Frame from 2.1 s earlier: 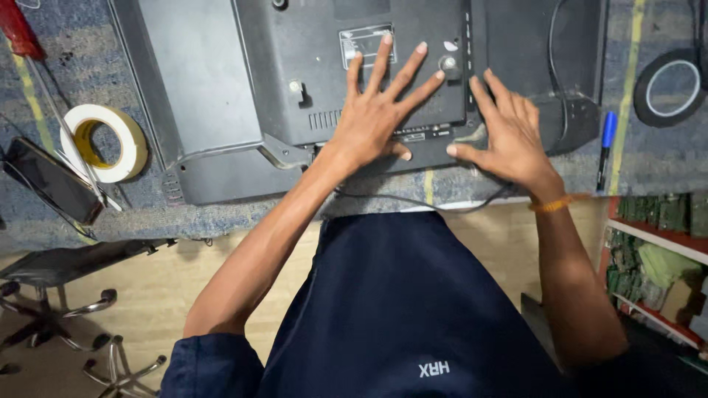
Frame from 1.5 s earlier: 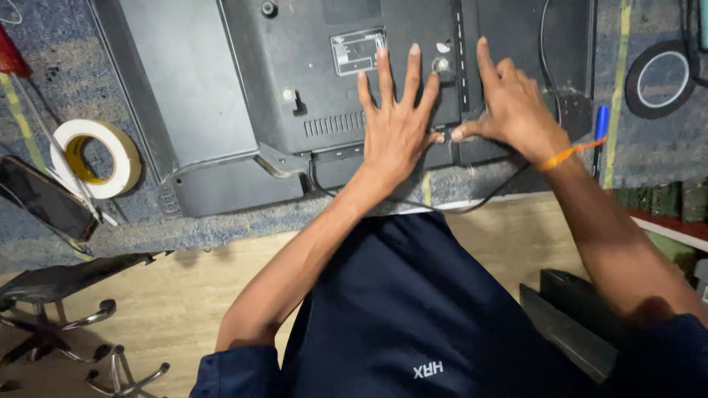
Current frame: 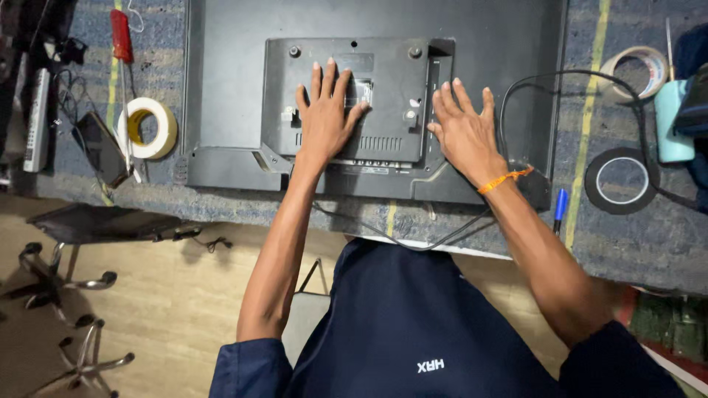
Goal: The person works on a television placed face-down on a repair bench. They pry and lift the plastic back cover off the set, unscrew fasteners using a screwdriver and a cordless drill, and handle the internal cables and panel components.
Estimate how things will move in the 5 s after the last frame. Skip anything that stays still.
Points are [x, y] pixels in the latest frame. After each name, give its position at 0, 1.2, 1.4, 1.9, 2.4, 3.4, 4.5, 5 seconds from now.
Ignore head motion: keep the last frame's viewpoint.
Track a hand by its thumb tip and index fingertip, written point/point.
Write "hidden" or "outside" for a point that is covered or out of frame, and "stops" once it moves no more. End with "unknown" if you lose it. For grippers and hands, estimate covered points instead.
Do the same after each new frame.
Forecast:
left hand: [367, 104]/[346, 71] [301, 165]/[273, 145] [298, 153]/[279, 126] [317, 70]/[305, 41] [305, 73]/[302, 55] [293, 59]/[293, 49] [385, 69]/[390, 46] [409, 109]/[405, 47]
right hand: [431, 132]/[436, 99] [459, 144]/[460, 111] [468, 142]/[466, 110] [458, 87]/[464, 63] [449, 85]/[460, 63] [442, 89]/[452, 54] [454, 88]/[460, 61] [466, 76]/[461, 69]

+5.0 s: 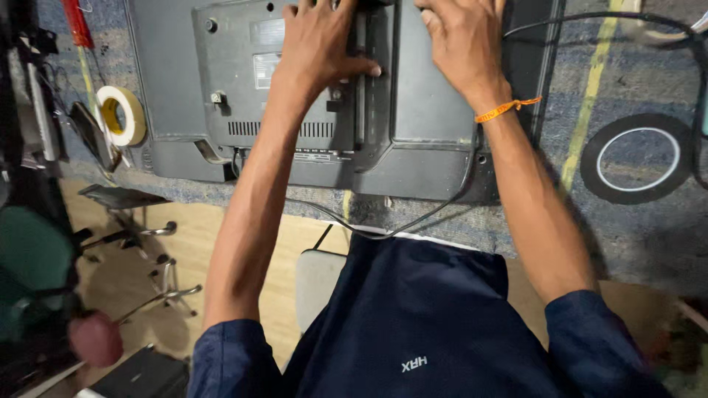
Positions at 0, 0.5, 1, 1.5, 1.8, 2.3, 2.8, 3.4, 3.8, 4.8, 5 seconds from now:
left hand: [372, 71]/outside [361, 78]/outside [354, 117]/outside [363, 123]/outside [358, 104]/outside [371, 87]/outside [382, 13]/outside outside outside outside/[391, 1] outside/[391, 1]
right hand: [433, 22]/[425, 13] [500, 13]/outside [445, 51]/outside [448, 52]/[470, 2] [448, 46]/[471, 2] [430, 46]/outside [383, 54]/outside [394, 93]/outside [418, 12]/outside [408, 25]/[414, 2] [392, 94]/outside

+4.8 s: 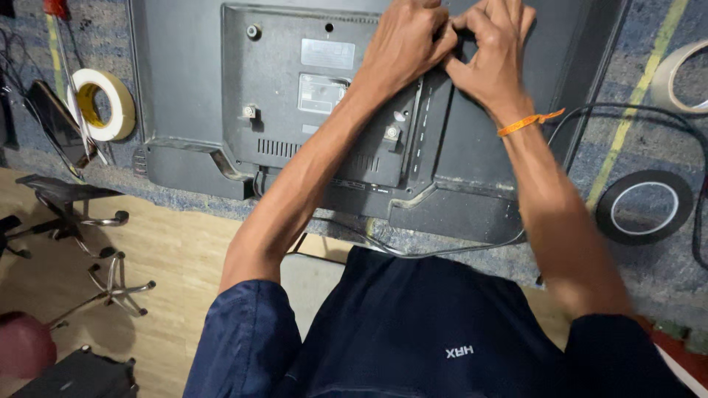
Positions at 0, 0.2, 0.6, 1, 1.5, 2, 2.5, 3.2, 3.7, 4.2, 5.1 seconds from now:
left hand: [452, 28]/[436, 28] [455, 29]/[439, 29] [461, 23]/[444, 27] [464, 30]/[447, 30] [431, 57]/[435, 39] [437, 64]/[423, 44] [442, 50]/[434, 29] [432, 59]/[444, 24] [439, 56]/[446, 32] [454, 37]/outside [247, 128]/[229, 106]
right hand: [448, 54]/[460, 33] [423, 119]/[456, 17] [427, 132]/[464, 19] [426, 132]/[466, 29] [422, 137]/[459, 29] [416, 138]/[454, 27] [424, 103]/[464, 26] [438, 71]/[445, 21] [412, 149]/[462, 62] [428, 136]/[468, 70] [441, 147]/[476, 79]

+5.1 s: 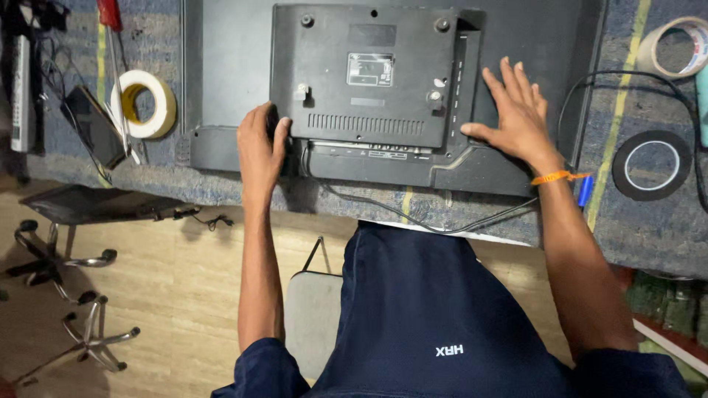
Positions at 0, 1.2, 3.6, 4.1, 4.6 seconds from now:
blue and black cordless drill: hidden hidden [509, 245] [483, 223] [426, 198]
small screw: hidden hidden hidden [254, 95] [279, 110]
left hand: [288, 117]/[270, 99] [309, 83]/[293, 60] [142, 25]/[135, 24] [245, 94]/[253, 91] [268, 109]/[282, 107]
right hand: [461, 133]/[487, 73] [482, 127]/[503, 88] [558, 219]/[583, 202] [459, 260]/[476, 231] [400, 228]/[417, 204]

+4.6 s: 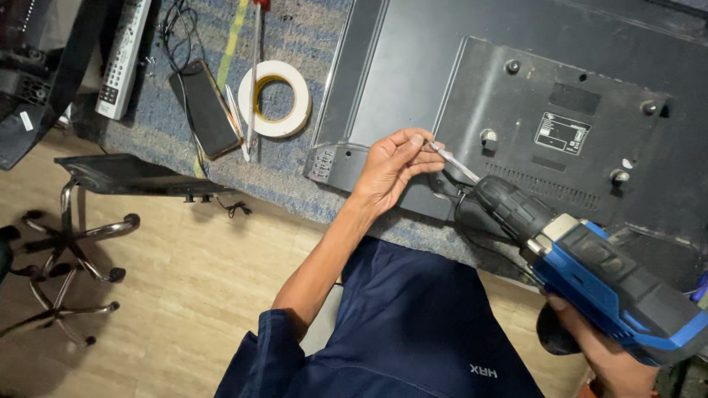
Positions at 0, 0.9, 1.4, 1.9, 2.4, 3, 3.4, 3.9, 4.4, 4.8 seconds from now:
red-handled long screwdriver: [257, 44] [257, 44] [257, 44] [257, 44] [257, 44] [257, 44] [257, 44] [257, 44] [260, 32] outside
blue and black cordless drill: [592, 276] [620, 285] [588, 271] [572, 237] [572, 225] [612, 260] [565, 153] [445, 60] [459, 71] [459, 71]
small screw: [427, 142] [447, 167] hidden hidden hidden [446, 173] hidden hidden hidden hidden
left hand: [416, 138]/[429, 138] [407, 152]/[404, 121] [446, 216]/[433, 177] [449, 217]/[433, 180] [450, 213]/[435, 178] [439, 177]/[449, 163] [381, 139]/[381, 127] [382, 142]/[374, 137] [374, 147]/[370, 134] [353, 140]/[354, 128]
right hand: [553, 300]/[574, 278] [580, 315]/[587, 299] [571, 310]/[582, 259] [553, 250]/[564, 202] [553, 233]/[566, 183] [554, 267]/[571, 215] [545, 183]/[574, 116] [463, 93]/[433, 38] [247, 40]/[285, 62] outside

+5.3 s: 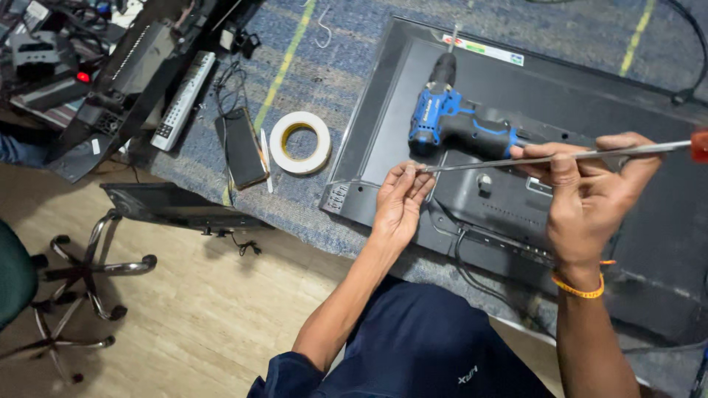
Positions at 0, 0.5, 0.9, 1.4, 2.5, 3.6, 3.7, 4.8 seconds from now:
red-handled long screwdriver: [619, 153] [608, 206] [570, 220] [550, 205] [509, 208] [552, 215] [556, 215] [502, 108]
small screw: [427, 169] [430, 181] [446, 207] hidden hidden hidden hidden hidden
left hand: [407, 170]/[409, 165] [416, 179]/[416, 174] [415, 179]/[412, 170] [403, 179]/[404, 178] [425, 200]/[420, 188] [432, 219]/[449, 188] [435, 215]/[445, 190] [467, 148]/[470, 149]
right hand: [562, 146]/[599, 142] [553, 189]/[590, 190] [551, 207]/[585, 203] [508, 212]/[527, 205] [476, 217]/[477, 205] [479, 228]/[485, 204] [483, 219]/[487, 202] [485, 254]/[504, 189]

